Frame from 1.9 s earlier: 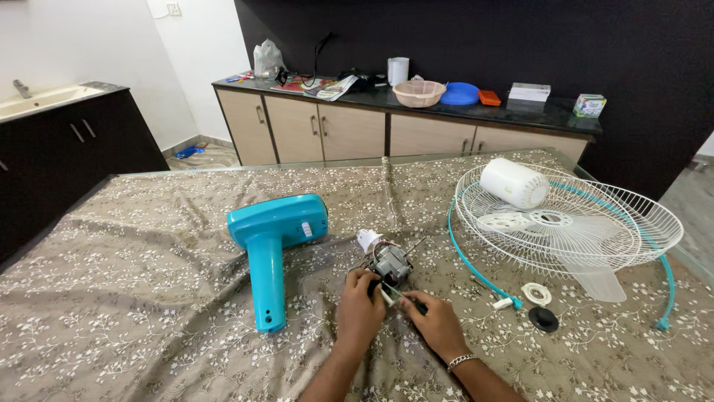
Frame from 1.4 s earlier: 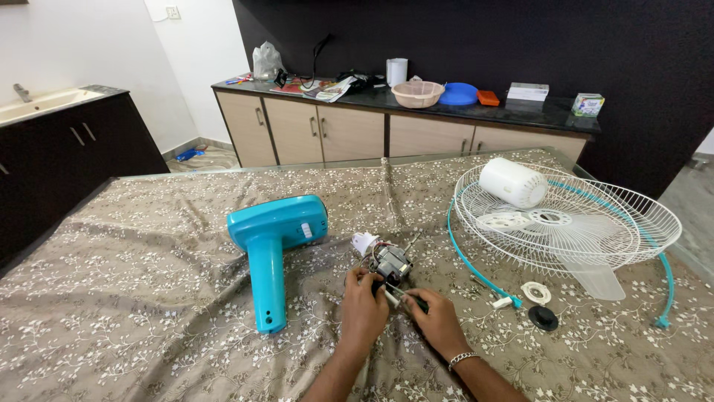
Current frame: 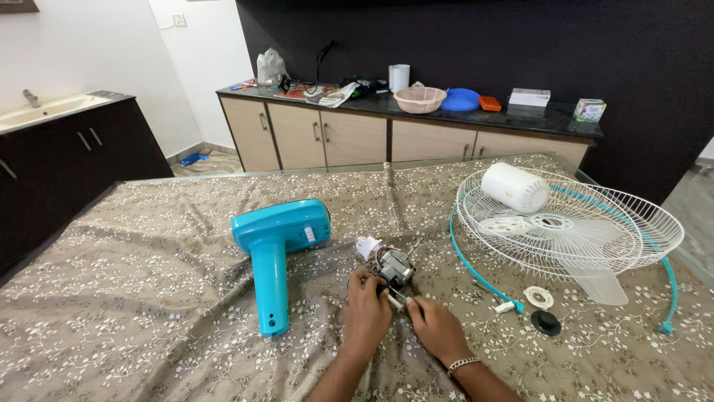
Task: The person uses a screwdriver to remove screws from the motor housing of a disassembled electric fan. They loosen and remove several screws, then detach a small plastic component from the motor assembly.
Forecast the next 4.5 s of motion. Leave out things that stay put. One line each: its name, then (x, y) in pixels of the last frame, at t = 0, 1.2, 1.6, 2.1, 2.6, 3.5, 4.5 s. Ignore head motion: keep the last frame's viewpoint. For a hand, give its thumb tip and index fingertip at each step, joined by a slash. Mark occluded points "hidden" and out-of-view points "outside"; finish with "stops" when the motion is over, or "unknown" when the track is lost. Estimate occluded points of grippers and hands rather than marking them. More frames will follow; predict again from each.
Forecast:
green-handled screwdriver: (404, 298) (413, 290) (415, 301) (415, 298) (416, 302) (416, 302) (423, 294)

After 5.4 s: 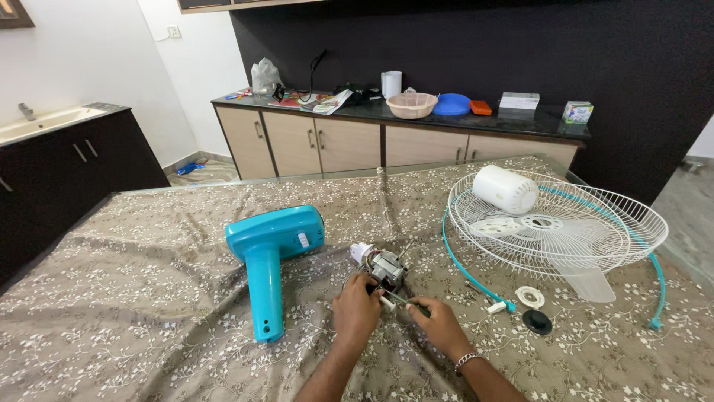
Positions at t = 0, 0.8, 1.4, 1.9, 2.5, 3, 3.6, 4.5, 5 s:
right hand: (410, 308)/(407, 305) (407, 313)/(407, 311) (402, 310)/(404, 307) (403, 310)/(400, 314) (406, 306)/(404, 307) (406, 304)/(407, 309) (407, 303)/(408, 323) (409, 302)/(409, 325) (400, 312)/(409, 312)

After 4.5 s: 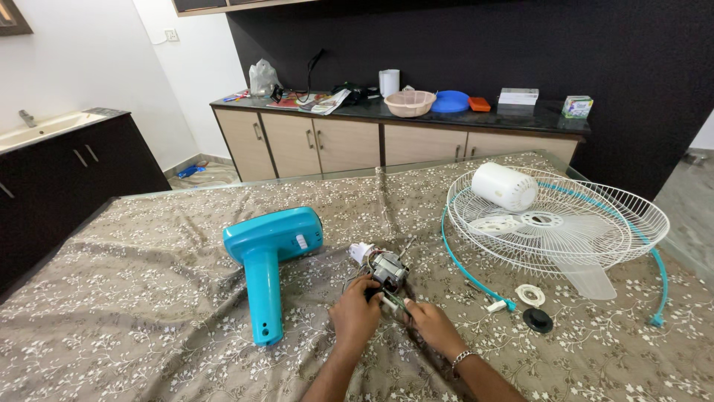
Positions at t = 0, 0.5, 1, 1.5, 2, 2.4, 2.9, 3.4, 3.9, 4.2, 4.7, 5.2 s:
green-handled screwdriver: (399, 301) (404, 307) (404, 306) (407, 305) (407, 304) (398, 302) (413, 299) (419, 298) (417, 293) (415, 293) (410, 300) (409, 302)
left hand: (379, 295)/(375, 287) (378, 294)/(375, 286) (378, 294)/(375, 287) (377, 293)/(374, 288) (377, 295)/(375, 289) (378, 296)/(377, 291) (378, 298)/(377, 292) (381, 298)/(367, 280) (381, 291)/(368, 280) (377, 294)/(369, 280) (377, 285)/(363, 272) (378, 289)/(365, 278)
right hand: (407, 300)/(408, 324) (398, 312)/(408, 311) (399, 310)/(409, 306) (402, 309)/(405, 305) (402, 310)/(405, 300) (405, 303)/(405, 314) (409, 305)/(412, 299) (413, 300)/(418, 298) (413, 296)/(411, 291) (412, 297)/(410, 284) (405, 304)/(405, 296) (405, 306)/(405, 299)

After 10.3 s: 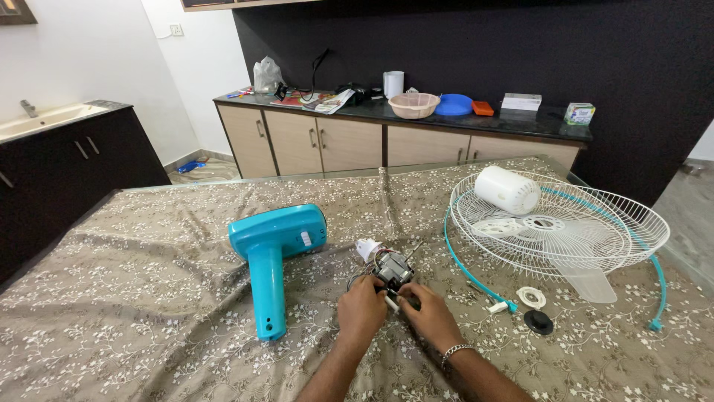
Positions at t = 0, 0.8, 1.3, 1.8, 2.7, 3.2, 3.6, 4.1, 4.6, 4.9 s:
green-handled screwdriver: (407, 298) (401, 290) (405, 284) (402, 290) (398, 286) (398, 286) (398, 287) (396, 287) (403, 284) (442, 278)
right hand: (400, 301)/(401, 297) (390, 291)/(397, 295) (392, 289)/(397, 288) (390, 287)/(396, 290) (388, 288)/(398, 285) (391, 291)/(402, 290) (391, 288)/(399, 292) (387, 291)/(399, 292) (392, 290)/(399, 285) (432, 282)/(437, 282)

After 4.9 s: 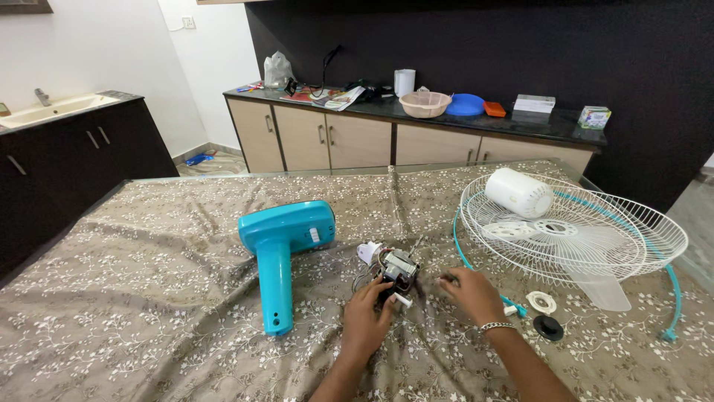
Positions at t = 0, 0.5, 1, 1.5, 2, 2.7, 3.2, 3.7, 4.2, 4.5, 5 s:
green-handled screwdriver: (450, 278) (477, 287) (470, 289) (424, 289) (413, 294) (417, 289) (433, 288) (453, 300) (457, 301) (455, 305) (449, 303)
black gear cover with white shaft: (398, 297) (398, 297) (398, 297) (398, 297) (395, 287) (401, 288) (413, 287) (433, 301) (435, 298) (431, 297) (428, 292)
left hand: (391, 297)/(387, 285) (393, 301)/(389, 285) (386, 308)/(379, 272) (378, 307)/(381, 274) (388, 304)/(383, 273) (393, 304)/(388, 270) (401, 309)/(397, 273) (425, 313)/(418, 294) (401, 297)/(407, 295) (427, 318)/(411, 295) (421, 304)/(415, 301)
right hand: (439, 282)/(444, 282) (474, 290)/(472, 286) (461, 292)/(467, 290) (404, 299)/(414, 284) (398, 297)/(401, 286) (403, 295)/(409, 288) (420, 288)/(421, 292) (439, 295)/(434, 298) (441, 294)/(435, 296) (433, 304)/(435, 301) (430, 306)/(432, 302)

